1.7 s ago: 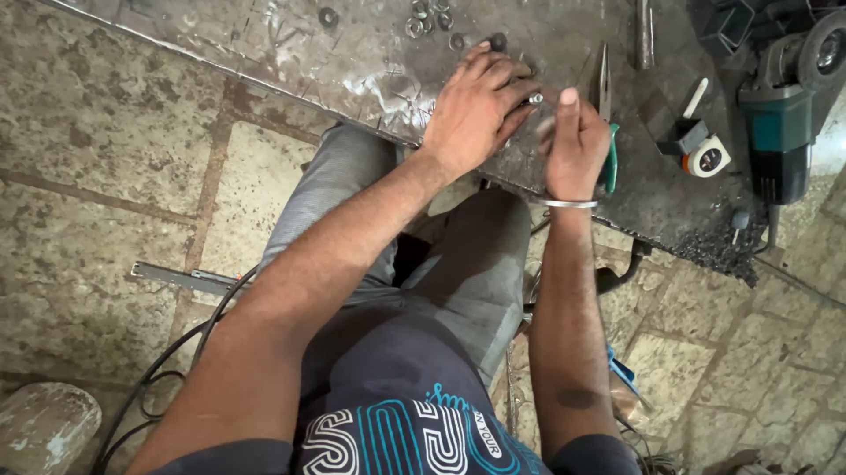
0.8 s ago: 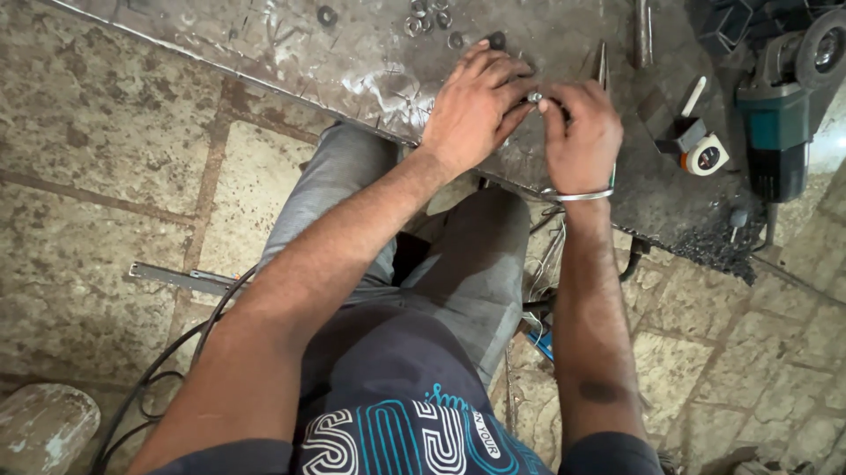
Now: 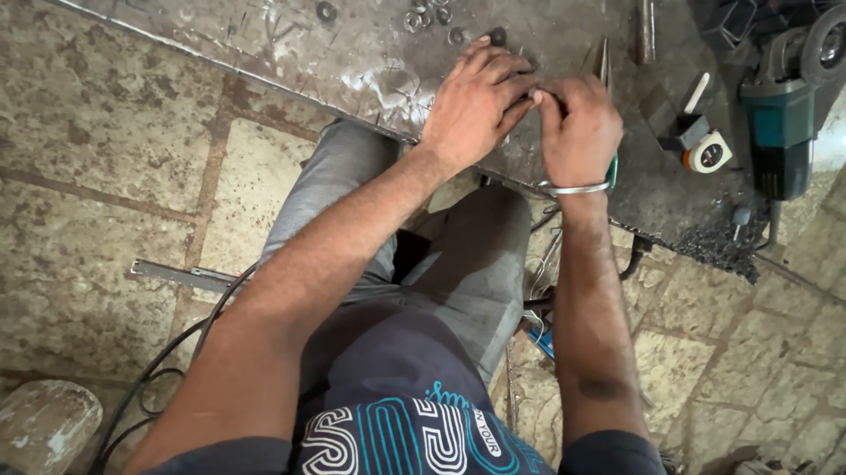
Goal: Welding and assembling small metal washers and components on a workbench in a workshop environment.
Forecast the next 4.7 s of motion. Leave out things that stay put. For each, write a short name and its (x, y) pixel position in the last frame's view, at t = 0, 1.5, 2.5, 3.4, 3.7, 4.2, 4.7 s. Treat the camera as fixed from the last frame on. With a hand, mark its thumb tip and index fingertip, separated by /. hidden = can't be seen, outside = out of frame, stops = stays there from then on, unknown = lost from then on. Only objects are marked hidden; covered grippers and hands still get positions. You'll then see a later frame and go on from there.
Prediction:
welding torch with black handle: (633, 264) (633, 264) (633, 264) (584, 360) (621, 326) (546, 247) (548, 236)
left hand: (531, 104)/(528, 76) (529, 112)/(529, 73) (531, 121)/(533, 82) (507, 231)/(503, 206) (530, 245)/(514, 206) (537, 260)/(499, 198) (537, 247)/(490, 212)
right hand: (539, 92)/(550, 90) (561, 95)/(572, 88) (564, 148)/(591, 135) (587, 363)/(556, 343) (590, 337)/(580, 303) (530, 283)/(532, 272) (531, 270)/(531, 264)

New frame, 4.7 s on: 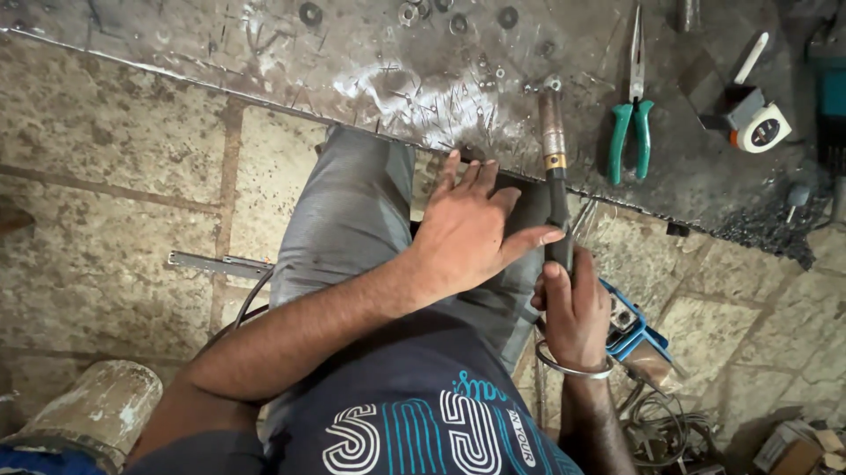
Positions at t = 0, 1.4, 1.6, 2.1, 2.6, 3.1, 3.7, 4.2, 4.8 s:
welding torch with black handle: (559, 231) (555, 231) (557, 232) (585, 250) (588, 249) (601, 191) (620, 224) (519, 232) (487, 228)
green-handled needle-nose pliers: (634, 102) (634, 102) (634, 102) (634, 102) (634, 102) (634, 102) (634, 102) (634, 102) (645, 63)
left hand: (550, 242)/(502, 199) (546, 235)/(499, 197) (549, 239)/(496, 198) (551, 243)/(506, 195) (551, 244)/(514, 194) (547, 246)/(509, 202) (526, 236)/(492, 187) (530, 244)/(515, 236) (501, 228)/(480, 232)
right hand: (552, 263)/(556, 253) (548, 257)/(548, 248) (550, 259)/(548, 253) (576, 275)/(569, 265) (575, 270)/(569, 262) (576, 203)/(578, 193) (593, 241)/(591, 230) (514, 252)/(539, 213) (616, 96)/(649, 89)

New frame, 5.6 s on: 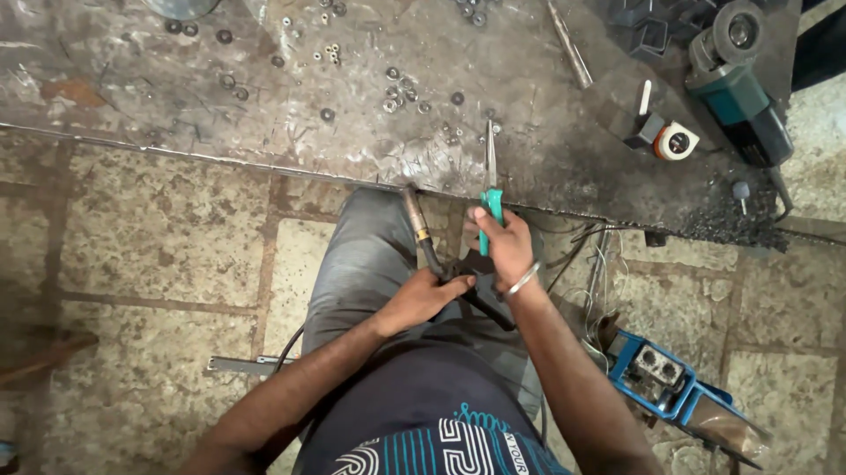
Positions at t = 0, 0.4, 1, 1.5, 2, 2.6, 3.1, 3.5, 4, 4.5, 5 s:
welding torch with black handle: (440, 273) (441, 274) (441, 274) (435, 273) (435, 271) (434, 278) (435, 282) (440, 276) (443, 270) (488, 263) (511, 248)
green-handled needle-nose pliers: (492, 191) (548, 151) (514, 208) (508, 193) (542, 127) (491, 204) (497, 205) (546, 165) (569, 139) (533, 143) (533, 143)
left hand: (468, 280)/(468, 282) (468, 286)/(460, 289) (468, 284)/(457, 288) (464, 282)/(452, 290) (462, 277)/(455, 283) (461, 284)/(459, 284) (464, 293)/(453, 293) (467, 287)/(459, 289) (469, 281)/(467, 279) (504, 280)/(490, 277) (496, 253)/(456, 221)
right hand: (479, 213)/(474, 213) (563, 174)/(557, 166) (512, 231)/(502, 229) (500, 216)/(501, 219) (556, 153)/(554, 148) (482, 229)/(472, 228) (486, 229)/(486, 235) (554, 192)/(564, 194) (562, 167)/(584, 165) (497, 297)/(521, 262) (513, 275)/(519, 265)

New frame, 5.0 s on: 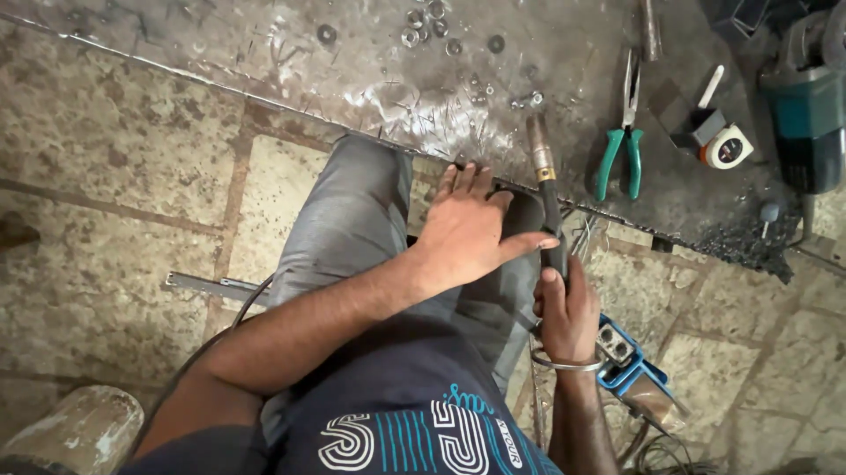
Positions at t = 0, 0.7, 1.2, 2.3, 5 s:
welding torch with black handle: (553, 237) (553, 233) (556, 233) (570, 233) (631, 230)
left hand: (548, 248)/(501, 194) (546, 240)/(493, 201) (549, 239)/(494, 202) (564, 238)/(510, 201) unknown
right hand: (550, 270)/(555, 257) (547, 259)/(550, 251) (549, 257)/(552, 250) (563, 258)/(562, 252) (620, 239)/(586, 244)

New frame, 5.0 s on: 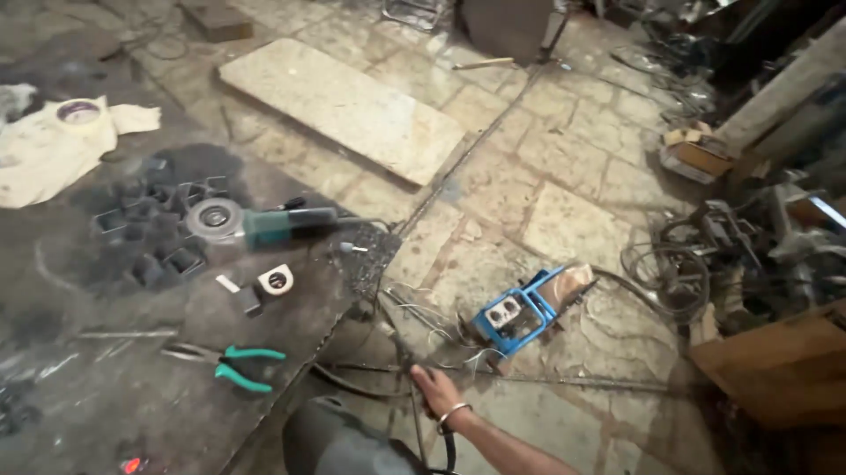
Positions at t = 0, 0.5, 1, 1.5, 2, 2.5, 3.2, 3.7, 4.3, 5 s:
welding torch with black handle: (406, 359) (393, 340) (384, 337) (375, 412) stops
green-handled needle-nose pliers: (221, 359) (221, 359) (221, 359) (258, 386) outside outside (263, 380) outside (258, 429) outside
right hand: (417, 363)/(420, 384) (394, 340)/(394, 350) (381, 354)/(395, 332) (315, 376)/(323, 344) (338, 444)/(334, 438) outside (321, 359)/(322, 340) outside (313, 402)/(315, 386) outside

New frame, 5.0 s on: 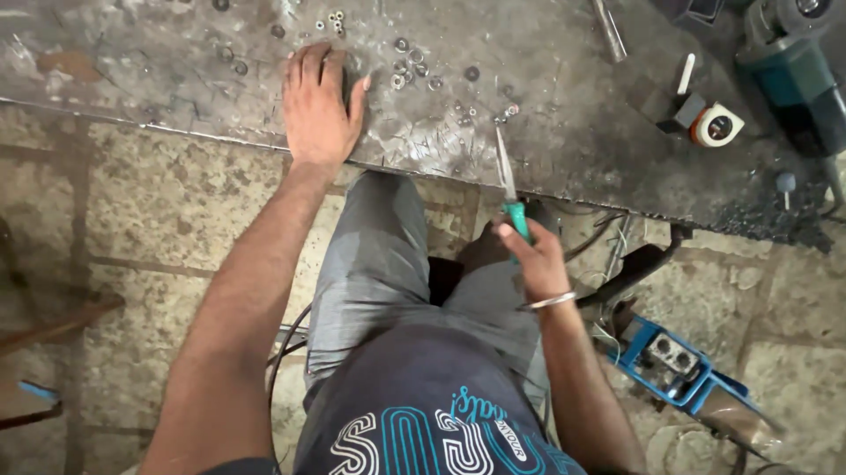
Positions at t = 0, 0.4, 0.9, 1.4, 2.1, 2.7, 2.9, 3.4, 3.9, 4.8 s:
green-handled needle-nose pliers: (513, 203) (501, 182) (552, 167) (577, 167) (527, 162) (526, 190) (523, 183) (528, 177) outside (611, 93)
small metal nut and washer piece: (512, 111) (512, 111) (512, 111) (512, 111) (512, 111) (512, 111) (512, 111) (506, 106) outside hidden
left hand: (365, 82)/(340, 53) (364, 80)/(338, 51) (361, 79)/(336, 50) (364, 82)/(341, 51) (363, 81)/(339, 52) (359, 79)/(336, 50) (358, 80)/(334, 51) (358, 79)/(333, 50) (350, 67)/(323, 38) (249, 28)/outside
right hand: (502, 231)/(502, 221) (487, 201)/(484, 197) (552, 196)/(560, 199) (583, 200)/(577, 196) (514, 185)/(511, 191) (526, 212)/(516, 205) (521, 204)/(511, 197) (518, 200)/(515, 207) (535, 12)/(551, 23) (566, 210)/(577, 207)

